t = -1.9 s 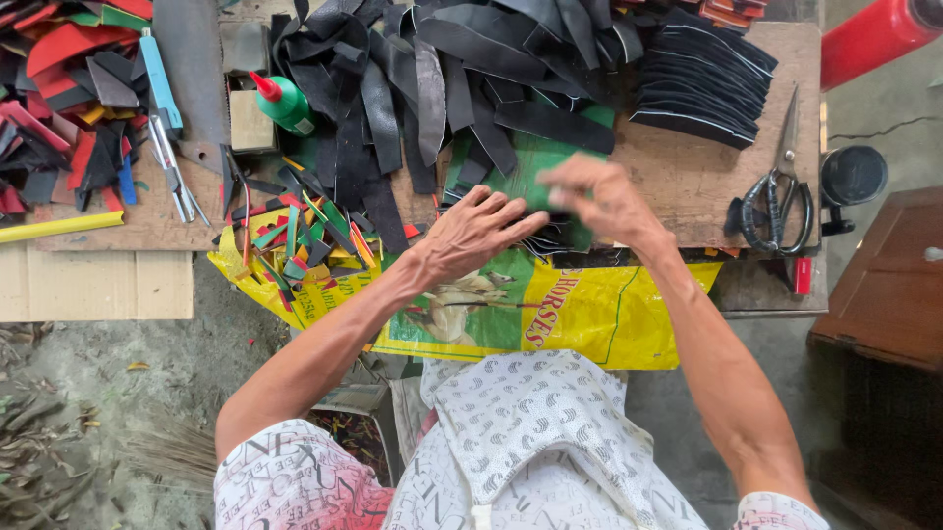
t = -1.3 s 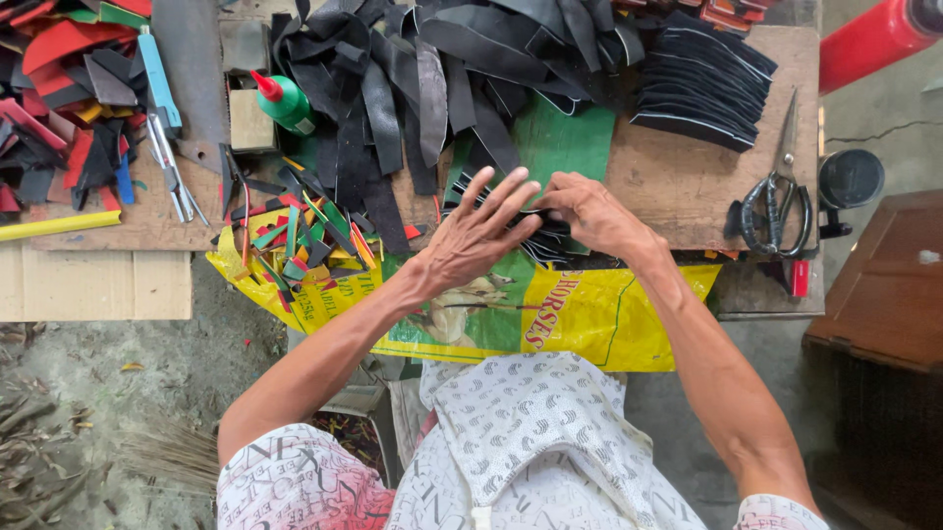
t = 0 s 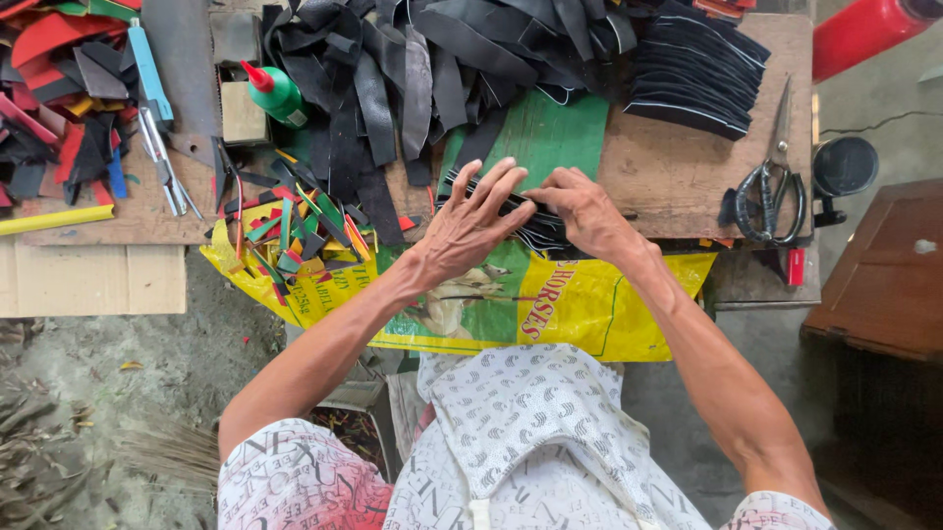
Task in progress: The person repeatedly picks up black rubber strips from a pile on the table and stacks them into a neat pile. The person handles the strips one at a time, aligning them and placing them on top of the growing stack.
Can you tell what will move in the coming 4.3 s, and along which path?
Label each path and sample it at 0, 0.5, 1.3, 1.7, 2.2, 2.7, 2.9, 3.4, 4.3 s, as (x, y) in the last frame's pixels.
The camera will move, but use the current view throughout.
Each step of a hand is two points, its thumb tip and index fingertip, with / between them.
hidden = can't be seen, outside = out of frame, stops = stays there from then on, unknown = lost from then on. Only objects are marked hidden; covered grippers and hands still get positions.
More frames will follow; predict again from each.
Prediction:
small stack of black rubber strips: (513, 218) (524, 198) (505, 209) (506, 203) (504, 213) (510, 221) (517, 220) (525, 225) (513, 234)
black rubber strip: hidden hidden hidden hidden (475, 121) (508, 116) (524, 197) hidden hidden
left hand: (500, 226)/(528, 203) (502, 230)/(504, 164) (495, 212)/(505, 180) (495, 206)/(503, 176) (492, 232)/(515, 195) (500, 234)/(521, 200) (498, 232)/(520, 199) (506, 245)/(532, 204) (506, 244)/(523, 213)
right hand: (555, 205)/(527, 190) (540, 221)/(553, 164) (510, 114)/(516, 60) (560, 181)/(521, 169) (473, 121)/(487, 96) (561, 159)/(551, 141) (570, 204)/(548, 195) (542, 158)/(532, 144) (508, 146)/(509, 131)

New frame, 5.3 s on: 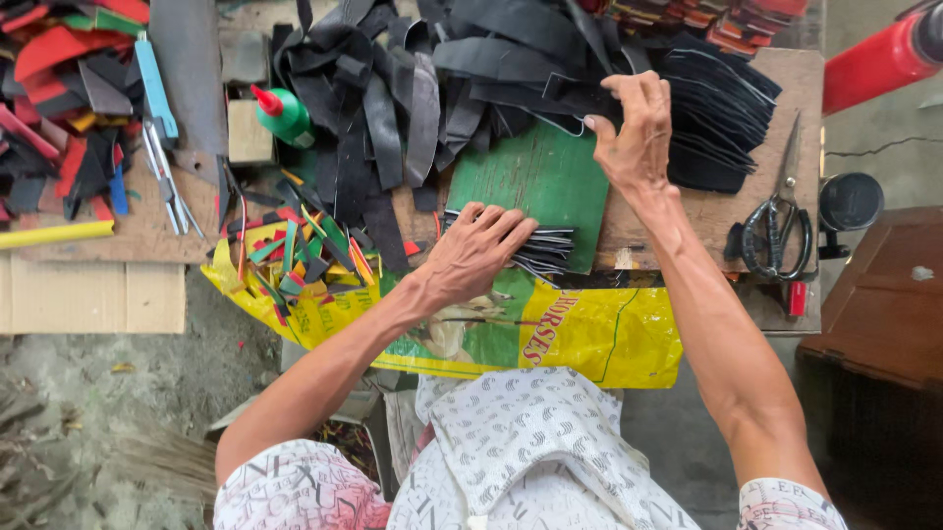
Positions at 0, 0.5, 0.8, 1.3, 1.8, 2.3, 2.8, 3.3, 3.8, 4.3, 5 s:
small stack of black rubber strips: (519, 244) (519, 243) (517, 242) (519, 248) (528, 235) (538, 235) (661, 251) (689, 177) (688, 180) (688, 186) (680, 198)
large stack of black rubber strips: (713, 115) (713, 115) (713, 115) (713, 115) (713, 115) (723, 130) (720, 121) (726, 117) (719, 126) (710, 133) (710, 141)
black rubber strip: (586, 32) (586, 32) (602, 98) (520, 219) hidden hidden hidden hidden hidden hidden hidden
left hand: (501, 260)/(530, 221) (502, 262)/(531, 222) (503, 262)/(531, 222) (504, 253)/(531, 221) (520, 258)/(526, 198) (520, 256)/(546, 209) (636, 264)/(670, 221) (669, 204)/(691, 146) (680, 196)/(686, 132) (688, 203)/(686, 131) (673, 200)/(688, 161)
right hand: (597, 119)/(605, 91) (608, 107)/(603, 91) (616, 117)/(614, 101) (543, 209)/(520, 199) (543, 258)/(542, 195) (684, 206)/(695, 181) (698, 170)/(703, 161) (679, 210)/(717, 148) (691, 184)/(724, 139) (718, 174)/(764, 146) (706, 172)/(732, 136)

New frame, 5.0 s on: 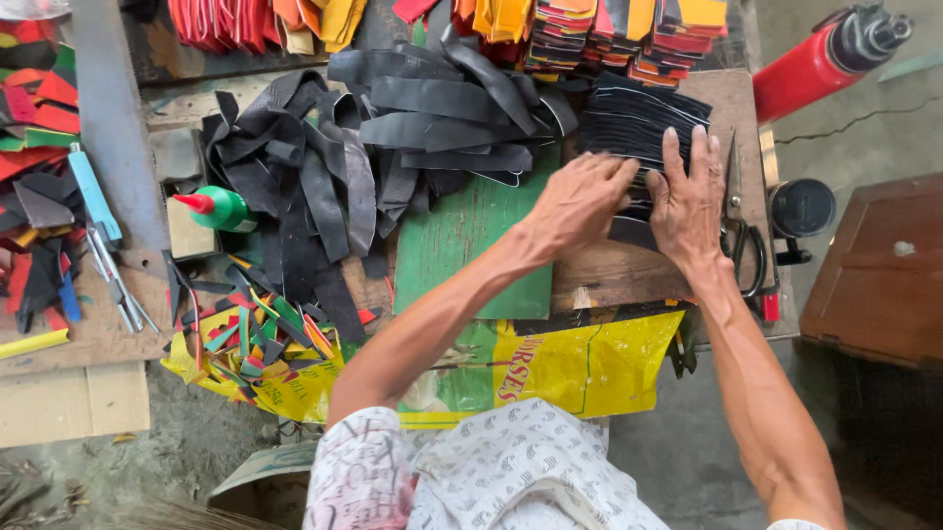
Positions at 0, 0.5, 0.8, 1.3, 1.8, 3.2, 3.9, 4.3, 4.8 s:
small stack of black rubber strips: hidden hidden hidden hidden hidden (463, 246) (468, 272) (471, 259) (473, 261)
black rubber strip: hidden hidden hidden (470, 127) (464, 228) hidden hidden hidden hidden
black rubber strip: hidden hidden hidden hidden hidden (417, 195) (438, 216) (482, 237) hidden
left hand: (626, 203)/(635, 161) (510, 142)/(494, 93) (502, 140)/(484, 99) (432, 75)/(435, 73) (444, 183)/(417, 179) (447, 262)/(458, 227) (456, 293)/(466, 271) (457, 267)/(462, 252) (465, 290)/(478, 247)
right hand: (654, 169)/(675, 127) (520, 137)/(513, 98) (521, 149)/(508, 116) (522, 156)/(509, 124) (471, 235)/(468, 223) (506, 223)/(498, 205) (475, 220)/(460, 209) (498, 239)/(478, 226) (449, 195)/(438, 160)

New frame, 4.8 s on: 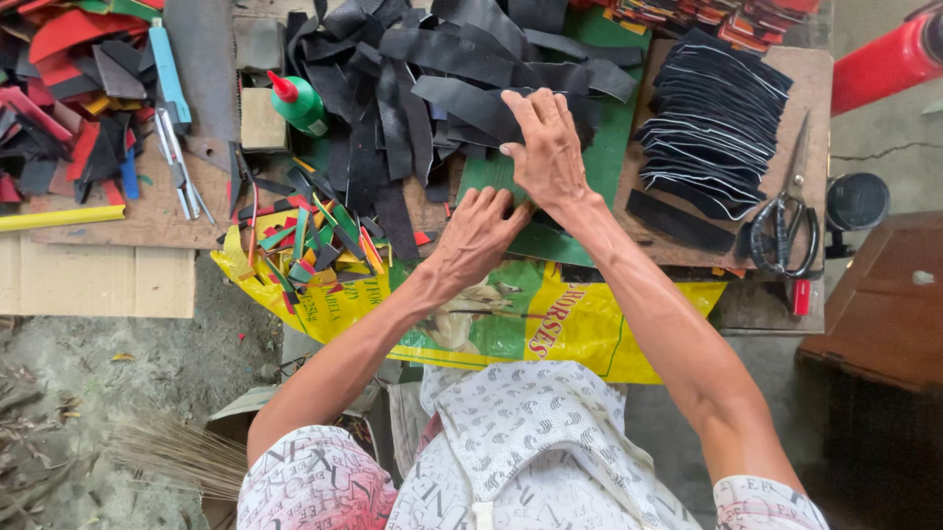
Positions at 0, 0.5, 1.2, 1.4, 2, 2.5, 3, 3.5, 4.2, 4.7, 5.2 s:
black rubber strip: (471, 106) (516, 202) hidden hidden hidden hidden hidden hidden hidden hidden hidden
black rubber strip: hidden (502, 139) (502, 173) (516, 195) hidden hidden hidden hidden hidden hidden hidden
black rubber strip: hidden hidden hidden (495, 149) (495, 149) (495, 149) (513, 172) hidden hidden hidden hidden
black rubber strip: hidden hidden hidden hidden hidden hidden hidden (487, 159) (467, 173) (524, 206) hidden
black rubber strip: hidden hidden hidden hidden hidden hidden hidden hidden hidden (527, 111) (552, 103)
left hand: (501, 246)/(525, 204) (503, 232)/(513, 209) (502, 234)/(523, 211) (505, 232)/(518, 211) (513, 210)/(522, 190) (506, 230)/(526, 196) (504, 230)/(513, 214) (504, 231)/(526, 190) (508, 238)/(520, 219) (505, 232)/(512, 213) (501, 219)/(519, 193)
right hand: (509, 145)/(510, 105) (547, 207)/(525, 197) (553, 160)/(544, 154) (536, 198)/(524, 184) (588, 119)/(582, 101) (546, 173)/(545, 157) (556, 187)/(539, 176) (553, 134)/(538, 103) (502, 168)/(498, 159) (542, 203)/(535, 186) (574, 123)/(580, 100)

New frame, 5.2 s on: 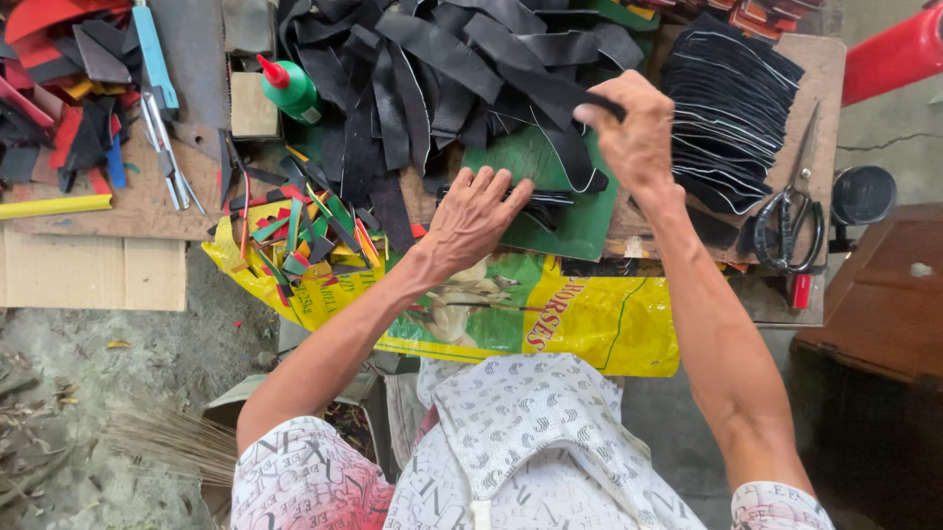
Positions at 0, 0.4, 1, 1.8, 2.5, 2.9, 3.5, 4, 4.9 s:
black rubber strip: (557, 93) (556, 61) hidden hidden hidden hidden hidden hidden hidden
black rubber strip: hidden (504, 61) (519, 77) hidden hidden hidden hidden hidden hidden
black rubber strip: (569, 150) (569, 150) (564, 141) (559, 130) (535, 199) hidden hidden hidden hidden
black rubber strip: hidden hidden hidden hidden (537, 109) (537, 109) (504, 162) hidden hidden
black rubber strip: hidden hidden hidden hidden hidden hidden (531, 108) (531, 108) (552, 174)
left hand: (502, 211)/(522, 184) (502, 212)/(521, 187) (502, 222)/(520, 189) (504, 233)/(530, 195) (515, 216)/(528, 190) (514, 227)/(536, 206) (510, 225)/(537, 201) (508, 225)/(549, 181) (508, 220)/(544, 188)
right hand: (579, 113)/(586, 89) (569, 86)/(578, 70) (548, 104)/(559, 90) (580, 173)/(601, 147) (563, 200)/(542, 179) (564, 186)/(545, 165) (556, 175)/(545, 160) (580, 137)/(577, 118) (585, 183)/(577, 168)

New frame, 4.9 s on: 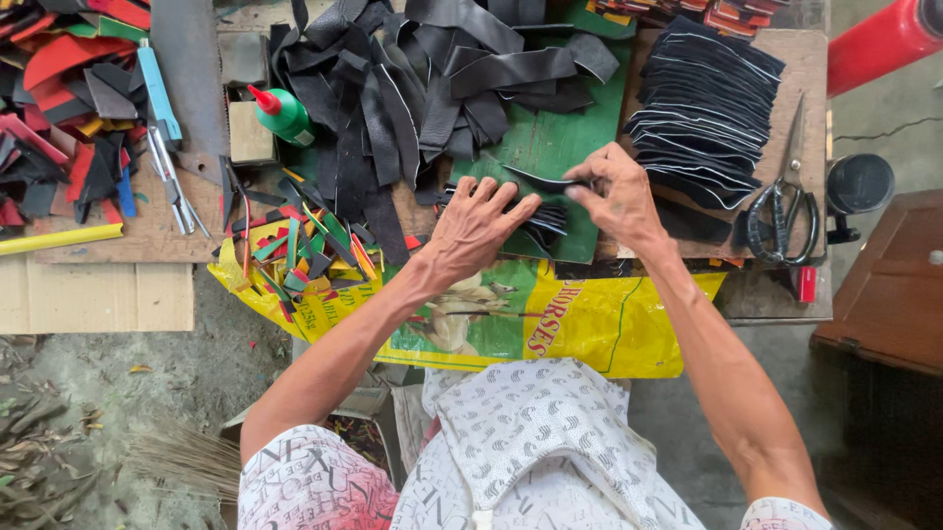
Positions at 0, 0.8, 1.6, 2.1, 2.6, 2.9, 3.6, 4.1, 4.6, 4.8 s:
black rubber strip: (513, 69) (513, 69) (527, 195) hidden hidden hidden hidden hidden hidden hidden
black rubber strip: (594, 56) (594, 56) (594, 56) (594, 56) (594, 56) (594, 56) (572, 112) (501, 188) hidden hidden
left hand: (502, 227)/(534, 194) (512, 233)/(539, 182) (502, 229)/(528, 203) (518, 228)/(518, 183) (508, 235)/(520, 168) (514, 225)/(517, 181) (513, 231)/(527, 188) (514, 236)/(529, 204) (517, 242)/(534, 200) (518, 243)/(535, 192)
right hand: (577, 187)/(568, 172) (554, 146)/(547, 130) (540, 202)/(513, 185) (548, 229)/(546, 176) (525, 239)/(536, 181) (526, 227)/(530, 183) (619, 101)/(601, 92) (551, 200)/(517, 181) (563, 196)/(533, 172) (538, 122)/(539, 95)

